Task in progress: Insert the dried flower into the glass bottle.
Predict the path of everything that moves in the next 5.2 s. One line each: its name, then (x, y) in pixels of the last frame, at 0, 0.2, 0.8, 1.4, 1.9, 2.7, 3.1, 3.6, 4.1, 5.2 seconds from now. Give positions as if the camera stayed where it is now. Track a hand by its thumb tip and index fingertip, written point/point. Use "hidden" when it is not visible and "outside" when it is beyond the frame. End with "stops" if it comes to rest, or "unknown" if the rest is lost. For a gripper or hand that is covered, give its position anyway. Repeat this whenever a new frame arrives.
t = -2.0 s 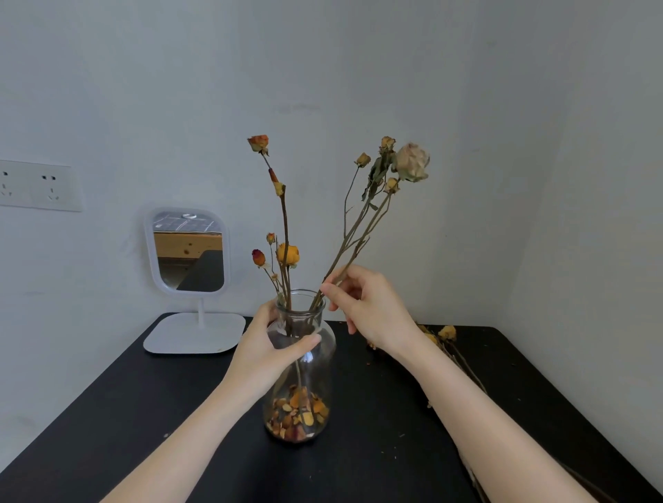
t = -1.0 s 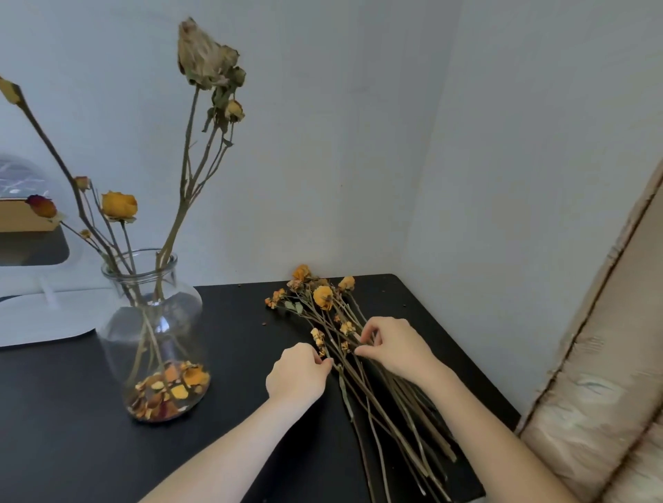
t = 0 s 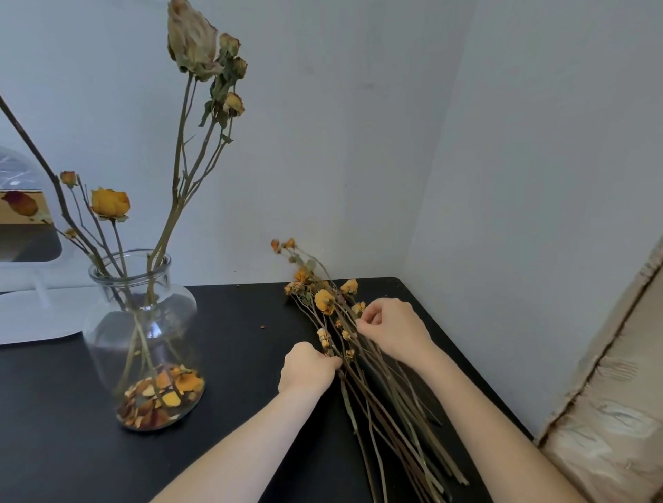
clear glass bottle: (145, 345) (145, 345) (145, 345) (145, 345) (145, 345) (145, 345) (155, 348) (137, 352) (133, 354) (132, 358)
short dried sprig with pale buds: (338, 365) (340, 351) (321, 328) (58, 238) outside (132, 261) (97, 255) stops
long branched dried rose spray with orange buds: (363, 332) (372, 309) (375, 280) (324, 254) (304, 233) (286, 242) (301, 195) (346, 123) (314, 72) (126, 205)
left hand: (338, 356)/(330, 367) (336, 334)/(333, 342) (315, 303)/(314, 310) (21, 208)/(41, 206) outside (140, 275)/(128, 256) (174, 290)/(120, 264) (153, 299)/(124, 270) (152, 296)/(103, 259) (148, 307)/(123, 268)
right hand: (353, 319)/(357, 321) (361, 303)/(364, 307) (366, 263)/(368, 267) (322, 243)/(316, 243) (296, 234)/(292, 232) (279, 248)/(278, 243) (294, 199)/(288, 199) (332, 142)/(326, 138) (298, 102)/(288, 100) (115, 244)/(119, 244)

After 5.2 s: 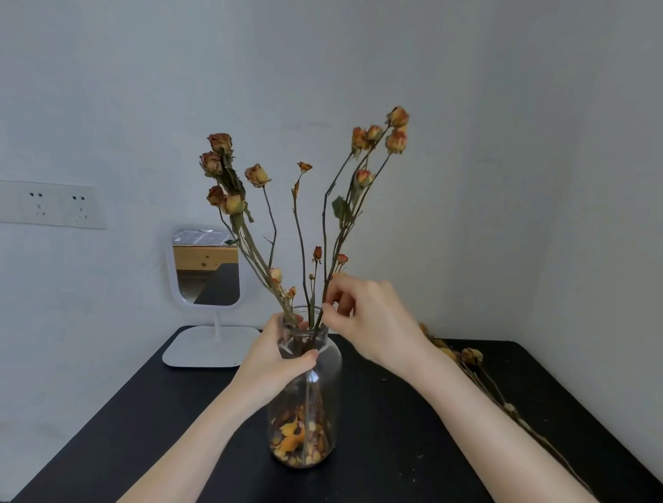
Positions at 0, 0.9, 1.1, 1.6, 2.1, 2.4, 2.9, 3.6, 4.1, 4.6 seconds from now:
short dried rosebud with thick pale stem: (501, 487) (501, 487) (501, 487) (501, 487) outside (456, 489) (431, 477) (403, 466) (324, 421) (215, 258)
long thin dried stem with one small red bud: hidden hidden (453, 407) (453, 407) (505, 448) (500, 466) (464, 464) (468, 387) (449, 318) (426, 317)
left hand: (320, 351)/(307, 319) (301, 349)/(275, 312) (323, 413)/(315, 388) (480, 459)/(463, 465) (493, 467)/(473, 464) (452, 446)/(443, 459) (428, 436)/(414, 452) (413, 423)/(411, 444) (323, 386)/(327, 389) (218, 249)/(216, 253)
right hand: (319, 303)/(320, 302) (313, 286)/(316, 272) (374, 298)/(375, 290) (499, 427)/(503, 428) (487, 443)/(494, 443) (492, 434)/(495, 441) (468, 425)/(475, 425) (464, 379)/(457, 389) (438, 335)/(432, 335) (416, 331)/(410, 329)

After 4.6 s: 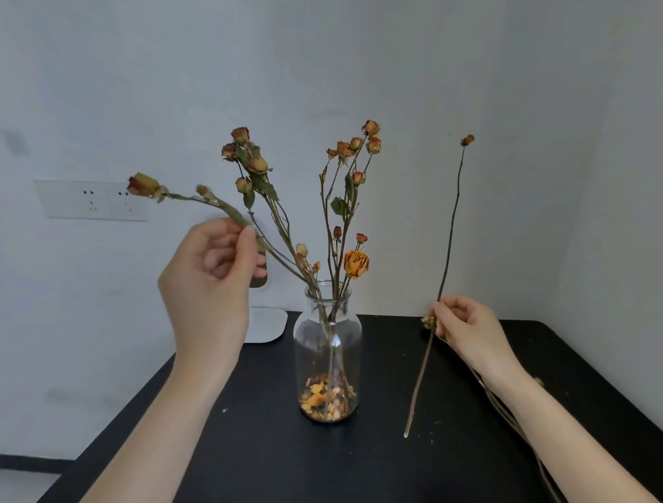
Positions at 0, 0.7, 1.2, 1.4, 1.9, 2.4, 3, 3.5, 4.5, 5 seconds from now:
clear glass bottle: (327, 355) (327, 355) (333, 355) (330, 355) (320, 358) (320, 359) (321, 358) (320, 358) (313, 350) (313, 350)
short dried rosebud with thick pale stem: (249, 230) (320, 302) (335, 295) (335, 295) hidden hidden hidden hidden hidden hidden
long thin dried stem with one small red bud: (441, 290) (430, 296) (432, 267) (453, 223) (487, 142) (437, 141) (354, 166) (336, 240) (322, 258) (322, 258)
left hand: (250, 225)/(249, 227) (325, 280)/(322, 274) (346, 323)/(309, 301) (352, 308)/(313, 295) (333, 320)/(317, 289) (338, 313)/(316, 286) (337, 318)/(325, 289) (337, 319)/(327, 289) (431, 407)/(430, 395) (500, 395)/(494, 415)
right hand: (431, 304)/(426, 302) (421, 310)/(416, 312) (420, 287)/(414, 290) (431, 253)/(422, 257) (442, 195)/(432, 203) (400, 194)/(390, 204) (326, 258)/(326, 261) (320, 255)/(323, 255) (475, 335)/(473, 339) (533, 388)/(537, 388)

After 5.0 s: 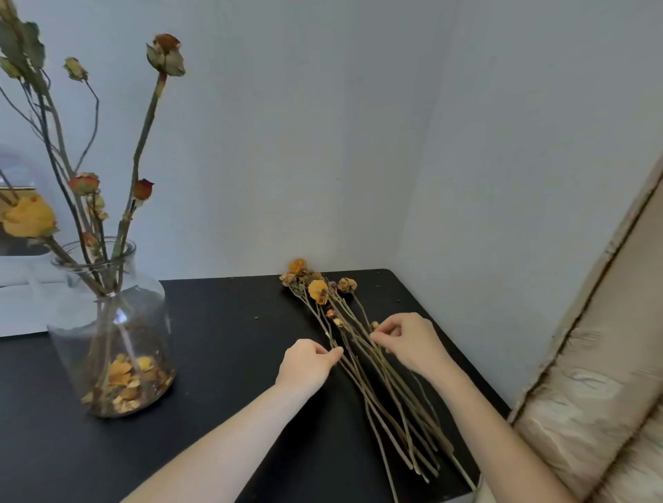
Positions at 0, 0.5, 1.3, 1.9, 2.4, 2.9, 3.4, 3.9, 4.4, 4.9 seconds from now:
dried large yellow rose: (363, 368) (363, 368) (359, 363) (346, 342) (351, 362) (357, 360) (372, 332) (373, 329) (389, 321) (411, 319)
left hand: (341, 345)/(336, 364) (348, 326)/(341, 334) (350, 324)/(347, 332) (342, 309)/(341, 308) (340, 327)/(339, 327) (313, 342)/(296, 346) (311, 348)/(298, 365) (305, 347)/(298, 365) (335, 321)/(334, 326) (352, 339)/(361, 343)
right hand: (368, 333)/(371, 332) (364, 339)/(370, 339) (373, 327)/(374, 333) (375, 341)/(377, 342) (342, 347)/(352, 346) (349, 346)/(351, 351) (362, 307)/(360, 308) (363, 299)/(361, 300) (378, 291)/(375, 294) (395, 291)/(396, 296)

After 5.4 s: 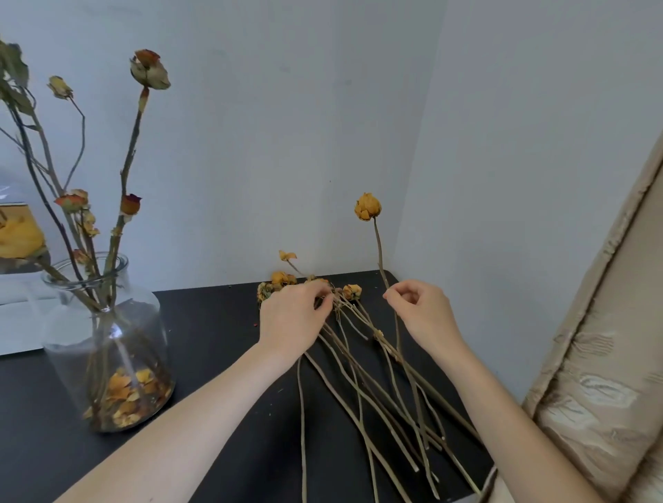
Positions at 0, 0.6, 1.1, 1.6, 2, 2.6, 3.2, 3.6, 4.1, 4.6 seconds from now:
clear glass bottle: (109, 346) (109, 346) (109, 346) (109, 346) (109, 346) (109, 346) (111, 354) (111, 359) (129, 352) (132, 353)
dried large yellow rose: (397, 322) (313, 299) (269, 287) (273, 290) (269, 295) (247, 249) (263, 141) (218, 79) (108, 186) (105, 246)
short thin dried stem with small yellow bud: (331, 299) (89, 293) outside (23, 262) (20, 261) (91, 283) hidden hidden hidden hidden
left hand: (332, 285)/(332, 283) (149, 280)/(123, 281) outside (36, 241)/(34, 244) (23, 224)/(8, 217) (125, 301)/(44, 276) (127, 300)/(86, 264) (131, 302)/(82, 251) (140, 299)/(117, 258) (141, 300)/(119, 261)
right hand: (383, 289)/(381, 292) (299, 265)/(298, 262) (250, 254)/(250, 252) (255, 256)/(254, 254) (251, 260)/(249, 259) (233, 221)/(230, 221) (247, 153)/(231, 153) (186, 115)/(164, 117) (79, 187)/(82, 184) (57, 221)/(81, 209)

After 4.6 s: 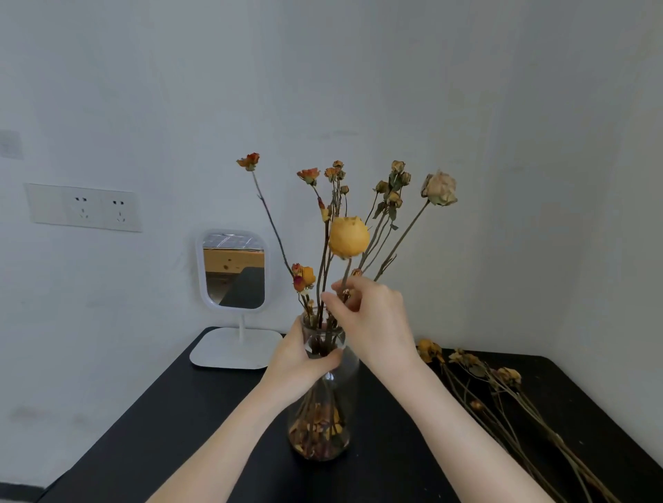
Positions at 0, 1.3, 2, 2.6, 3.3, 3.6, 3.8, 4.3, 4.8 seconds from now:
dried large yellow rose: (337, 306) (324, 320) stops
dried orange rose on long dark stem: (492, 420) (492, 420) (536, 455) (545, 425) (573, 392) (578, 385) (577, 385) (588, 375) (534, 356)
dried orange rosebud on long green stem: hidden (522, 478) (522, 478) (522, 478) (507, 465) (487, 464) (478, 455) (481, 425) (401, 350)
left hand: (346, 351)/(330, 316) (462, 442)/(453, 443) (469, 424)/(451, 432) (457, 417)/(448, 424) (483, 421)/(462, 421) (475, 409)/(457, 416) (466, 399)/(455, 409) (473, 364)/(477, 371) (378, 349)/(385, 350)
right hand: (325, 287)/(331, 278) (544, 411)/(538, 407) (501, 438)/(505, 437) (516, 416)/(515, 418) (531, 371)/(528, 372) (538, 367)/(535, 369) (535, 365)/(533, 367) (550, 355)/(549, 353) (504, 327)/(501, 322)

